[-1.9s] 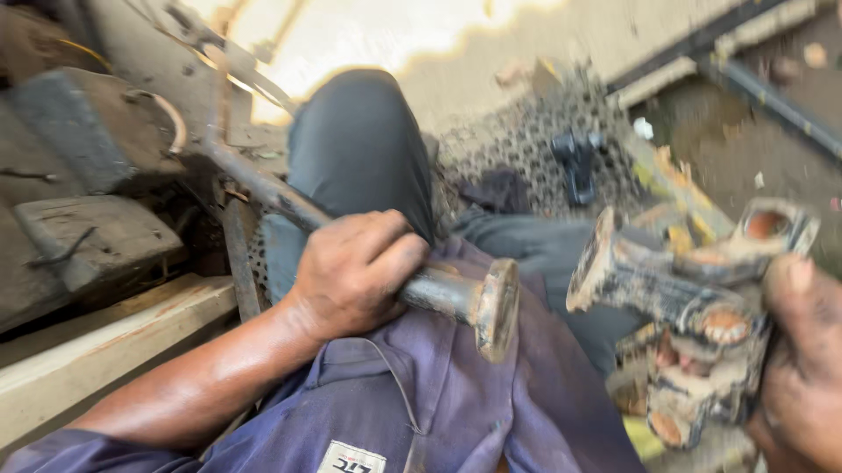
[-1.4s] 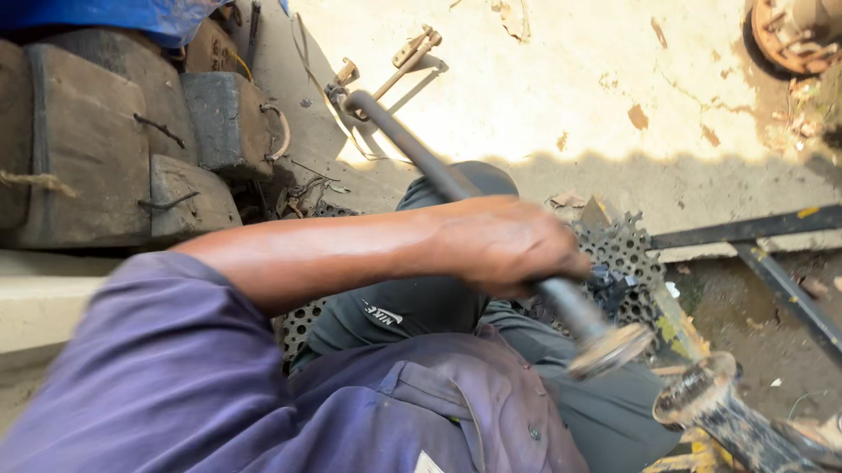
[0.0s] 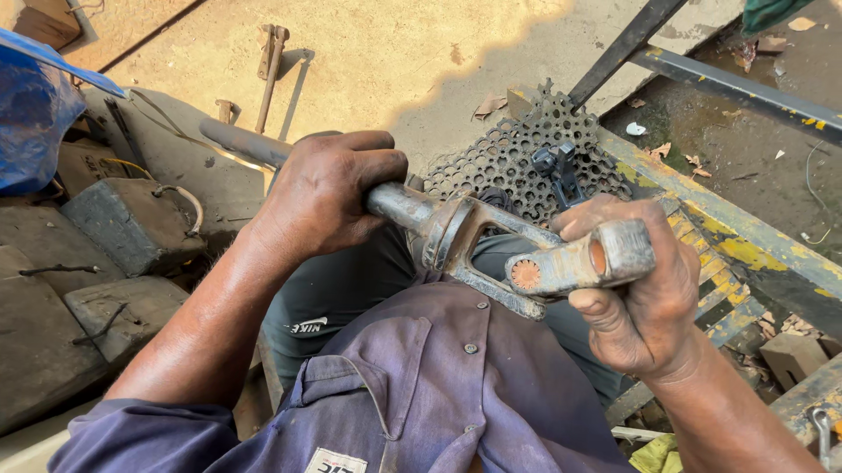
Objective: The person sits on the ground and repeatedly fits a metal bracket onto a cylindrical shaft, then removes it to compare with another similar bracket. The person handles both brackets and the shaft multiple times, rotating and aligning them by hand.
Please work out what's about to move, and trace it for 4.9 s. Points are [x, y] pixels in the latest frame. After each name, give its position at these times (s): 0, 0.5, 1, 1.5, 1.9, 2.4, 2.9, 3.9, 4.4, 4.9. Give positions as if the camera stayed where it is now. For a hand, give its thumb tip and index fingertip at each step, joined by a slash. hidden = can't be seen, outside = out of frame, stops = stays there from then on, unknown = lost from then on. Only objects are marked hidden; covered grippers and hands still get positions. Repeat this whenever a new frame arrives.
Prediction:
bent metal shaft with flange: [316, 171] [287, 165] [306, 173] [301, 168] [299, 171] [295, 168] [300, 170] [320, 125] [302, 88] [297, 147]
worn rusty hinged bracket: [542, 267] [552, 258] [549, 273] [537, 270] [527, 273] [528, 276] [529, 284] [471, 198] [490, 201] [490, 201]
dark grey painted hinged bracket: [559, 172] [559, 172] [559, 172] [559, 172] [559, 172] [559, 172] [559, 172] [559, 172] [553, 160] [546, 153]
left hand: [397, 212]/[392, 180] [436, 320]/[462, 159] [480, 315]/[514, 203] [481, 313]/[508, 193] [459, 318]/[486, 182] [455, 301]/[471, 189] [450, 322]/[480, 195] [399, 254]/[439, 224] [442, 215]/[470, 192] [448, 223]/[470, 201]
right hand: [566, 297]/[585, 218] [586, 287]/[603, 225] [571, 314]/[591, 223] [526, 316]/[601, 252] [476, 316]/[545, 260] [477, 320]/[525, 266] [479, 326]/[568, 272] [460, 185]/[505, 166] [536, 188]/[542, 201] [534, 171]/[563, 172]

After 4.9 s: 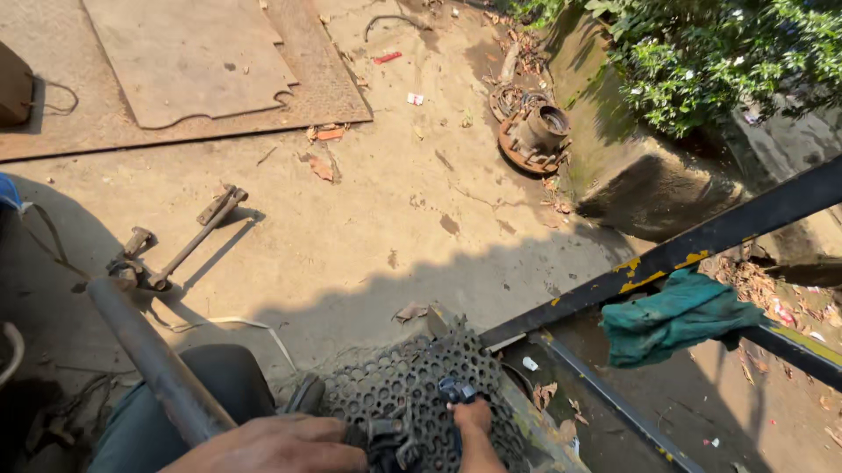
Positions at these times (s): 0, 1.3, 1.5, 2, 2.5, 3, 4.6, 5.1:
bent metal shaft with flange: [178, 388] [186, 397] [186, 401] [181, 407] [180, 403] [161, 345] [289, 423] [185, 353]
dark grey painted hinged bracket: [459, 394] outside outside outside outside outside outside outside
left hand: outside outside outside outside outside outside/[391, 416] [405, 396]/[370, 382] outside/[277, 417]
right hand: [445, 402]/[472, 409] outside outside outside outside outside/[471, 465] outside/[659, 436] outside

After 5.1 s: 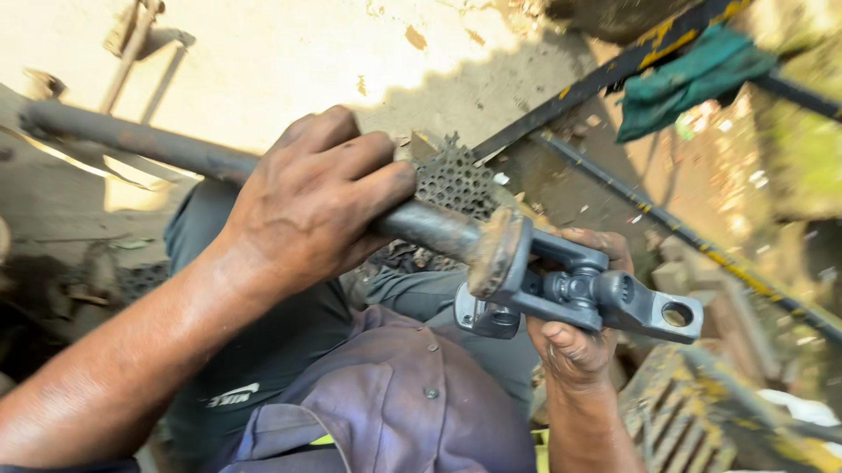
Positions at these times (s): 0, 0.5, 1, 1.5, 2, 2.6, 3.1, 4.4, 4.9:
bent metal shaft with flange: [243, 168] [288, 216] [331, 243] [318, 268] stops
dark grey painted hinged bracket: [572, 289] [566, 289] [573, 253] [578, 202] [525, 186] [514, 207] [503, 210] [515, 202] [510, 217]
left hand: [388, 240]/[399, 188] [355, 255]/[369, 222] [434, 248]/[435, 180] [532, 245]/[566, 172] [473, 222]/[479, 182] [460, 239]/[464, 184] [429, 204]/[425, 177] [445, 227]/[448, 268] [443, 228]/[455, 256]
right hand: [554, 329]/[583, 241] [554, 305]/[560, 246] [581, 281]/[576, 206] [549, 248]/[598, 154] [504, 229]/[531, 162] [525, 199]/[534, 161] [527, 186]/[518, 168] [600, 182]/[563, 167] [524, 241]/[559, 172]

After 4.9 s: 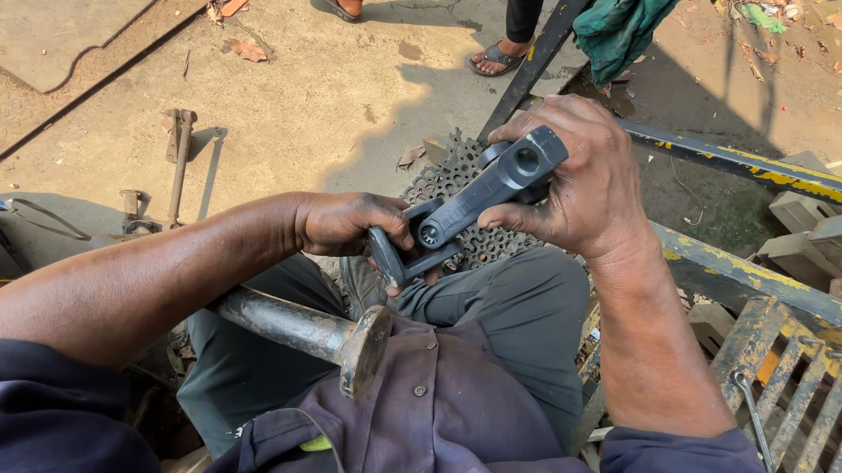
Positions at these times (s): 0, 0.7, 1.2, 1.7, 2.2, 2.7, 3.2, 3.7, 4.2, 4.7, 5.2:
bent metal shaft with flange: [243, 307] [243, 307] [243, 307] [243, 307] [243, 307] [243, 307] [208, 289] [217, 290] [211, 305] [225, 315] [201, 312]
dark grey painted hinged bracket: [467, 208] [471, 208] [496, 123] [511, 104] [509, 202] [543, 258] [512, 315] [509, 325] [459, 376] [456, 390] [453, 385]
left hand: [407, 237]/[437, 262] [396, 247]/[444, 261] [443, 222]/[401, 172] [456, 191]/[450, 148] [450, 250]/[451, 202] [336, 386]/[355, 252] [342, 317]/[339, 288] [355, 364]/[359, 254] [375, 411]/[383, 267] [385, 354]/[392, 273] [386, 369]/[390, 270]
right hand: [469, 232]/[502, 145] [499, 176]/[494, 148] [496, 105]/[529, 103] [574, 54]/[540, 82] [549, 200]/[517, 176] [622, 306]/[541, 234] [597, 384]/[540, 293] [582, 377]/[510, 327] outside/[462, 381] outside/[444, 380] outside/[431, 376]

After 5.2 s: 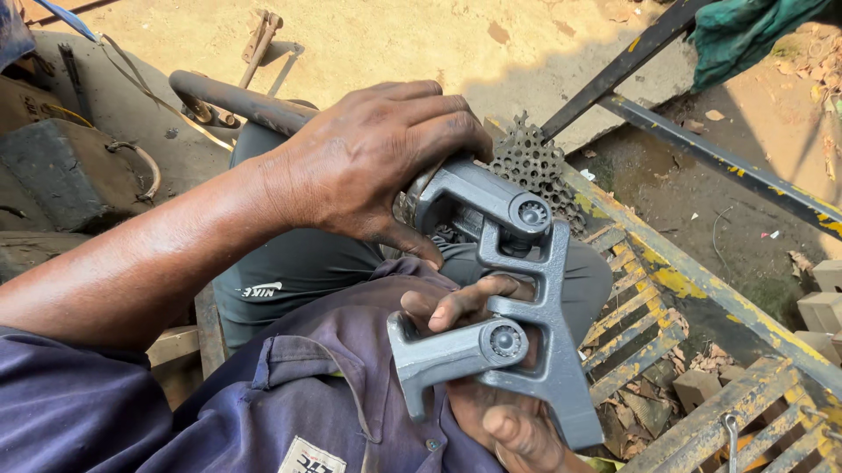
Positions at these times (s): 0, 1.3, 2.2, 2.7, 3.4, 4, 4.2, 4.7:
bent metal shaft with flange: [289, 118] [245, 107] [273, 124] [267, 117] [283, 108] [332, 116] [332, 116] [268, 105]
dark grey painted hinged bracket: [507, 282] [579, 239] [561, 248] [602, 278] [535, 245] [514, 255] [519, 262] [553, 269]
left hand: [432, 260]/[481, 148] [439, 273]/[511, 160] [438, 278]/[487, 160] [418, 290]/[484, 153] [413, 295]/[479, 169] [444, 281]/[483, 189] [438, 288]/[486, 188] [429, 286]/[485, 166]
right hand: [492, 417]/[479, 276] [694, 423]/[565, 229] [513, 346]/[642, 230] [528, 315]/[604, 213] [478, 292]/[535, 209] [479, 296]/[541, 206] [479, 296]/[541, 211] [493, 296]/[559, 213]

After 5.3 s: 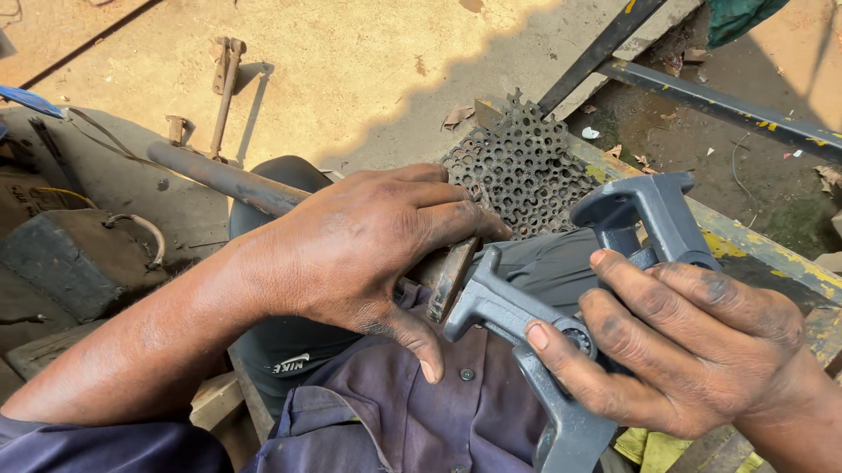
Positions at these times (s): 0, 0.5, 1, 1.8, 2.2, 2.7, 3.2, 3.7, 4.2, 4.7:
bent metal shaft with flange: [283, 201] [281, 202] [284, 202] [279, 180] [292, 187] [269, 188] [339, 185] [328, 195] [357, 240] [343, 241]
dark grey painted hinged bracket: [599, 309] [594, 292] [571, 305] [476, 233] [529, 262] [596, 300] [651, 320] [669, 351] [603, 262] [654, 258]
left hand: [418, 389]/[495, 226] [442, 375]/[493, 234] [439, 378]/[505, 217] [438, 286]/[478, 207] [432, 290]/[485, 219] [403, 345]/[382, 199] [431, 278]/[428, 234] [418, 259]/[411, 245] [393, 299]/[419, 223] [508, 366]/[492, 343]
right hand: [576, 322]/[534, 321] [567, 330]/[529, 323] [575, 304]/[551, 285] [492, 289]/[538, 196] unknown

